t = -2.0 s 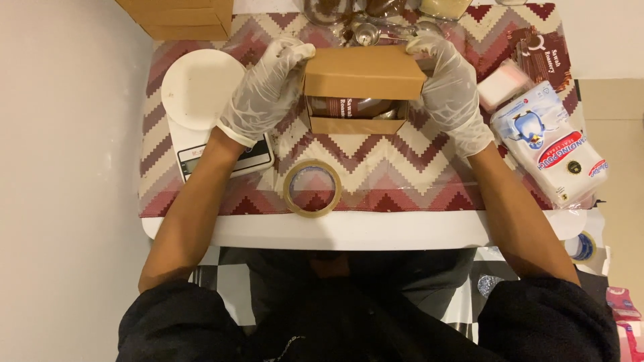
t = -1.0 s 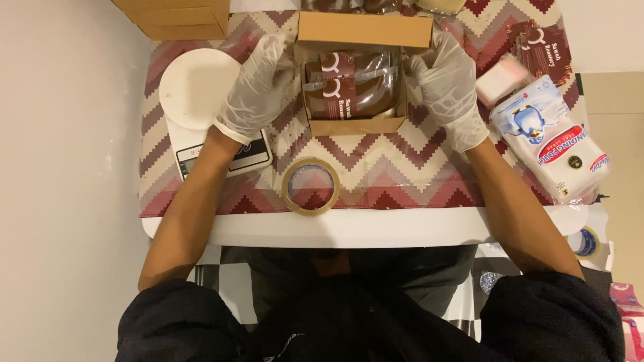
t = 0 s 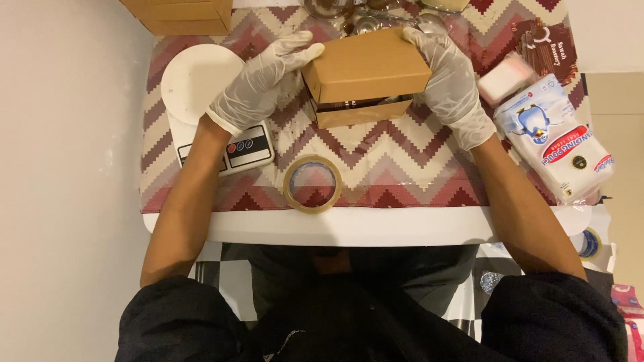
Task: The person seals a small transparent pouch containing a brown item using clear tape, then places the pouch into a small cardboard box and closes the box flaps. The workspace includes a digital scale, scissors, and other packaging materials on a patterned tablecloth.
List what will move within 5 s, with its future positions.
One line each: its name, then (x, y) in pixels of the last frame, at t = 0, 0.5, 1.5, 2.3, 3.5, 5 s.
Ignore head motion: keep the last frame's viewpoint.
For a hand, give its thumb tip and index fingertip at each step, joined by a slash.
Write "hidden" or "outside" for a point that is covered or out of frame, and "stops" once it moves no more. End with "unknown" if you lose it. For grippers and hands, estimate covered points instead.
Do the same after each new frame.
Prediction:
small brown cardboard box: (365, 77) (364, 76) (358, 75) (359, 63) (362, 63) (369, 62)
left hand: (289, 70)/(320, 49) (293, 73)/(309, 40) (324, 117)/(316, 45) (312, 71)/(296, 35) (327, 100)/(295, 33) (337, 98)/(304, 50)
right hand: (412, 63)/(403, 33) (407, 52)/(404, 38) (386, 113)/(389, 47) (385, 103)/(396, 37) (386, 90)/(399, 38) (383, 82)/(395, 43)

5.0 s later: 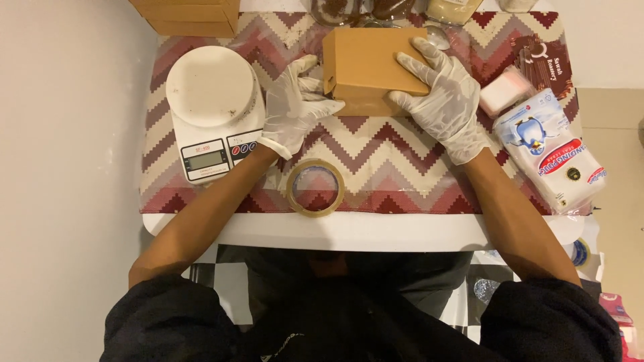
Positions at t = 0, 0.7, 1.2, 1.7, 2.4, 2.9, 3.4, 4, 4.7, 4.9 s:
left hand: (343, 105)/(312, 57) (343, 101)/(318, 61) (343, 102)/(320, 62) (347, 99)/(317, 60) (338, 82)/(316, 57) (343, 102)/(320, 52) (347, 102)/(313, 61) (340, 102)/(306, 57) (340, 100)/(339, 47) (339, 96)/(340, 52)
right hand: (389, 91)/(402, 54) (387, 94)/(402, 57) (387, 96)/(404, 58) (380, 102)/(402, 59) (384, 103)/(402, 59) (388, 96)/(410, 54) (389, 97)/(408, 58) (388, 102)/(402, 59) (398, 91)/(399, 65) (396, 90)/(397, 65)

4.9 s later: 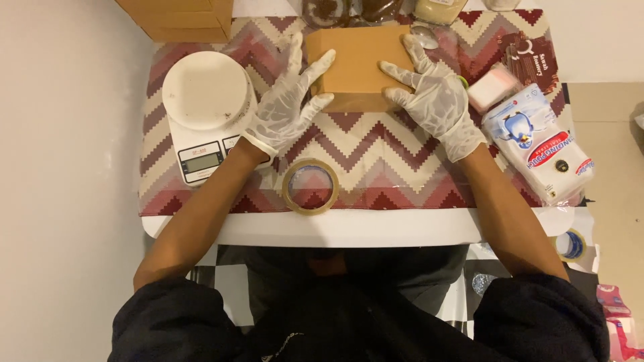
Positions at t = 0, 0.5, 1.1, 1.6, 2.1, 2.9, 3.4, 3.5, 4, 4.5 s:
small brown cardboard box: (359, 68) (361, 66) (362, 74) (356, 67) (350, 64) (361, 62) (365, 73) (362, 73) (305, 64) (257, 28)
white digital kitchen scale: (213, 118) (213, 118) (213, 118) (213, 118) (213, 118) (213, 118) (213, 118) (213, 118) (213, 118) (197, 120)
left hand: (331, 96)/(330, 53) (339, 112)/(312, 36) (344, 117)/(295, 34) (349, 101)/(292, 20) (354, 93)/(332, 55) (339, 102)/(323, 58) (326, 86)/(352, 57) (353, 121)/(364, 75) (316, 104)/(329, 61) (273, 62)/(277, 18)
right hand: (387, 89)/(386, 64) (373, 97)/(376, 59) (375, 102)/(380, 68) (382, 96)/(391, 58) (373, 96)/(381, 50) (378, 84)/(367, 55) (390, 81)/(393, 64) (425, 66)/(425, 49) (381, 90)/(391, 44) (393, 83)/(388, 52)

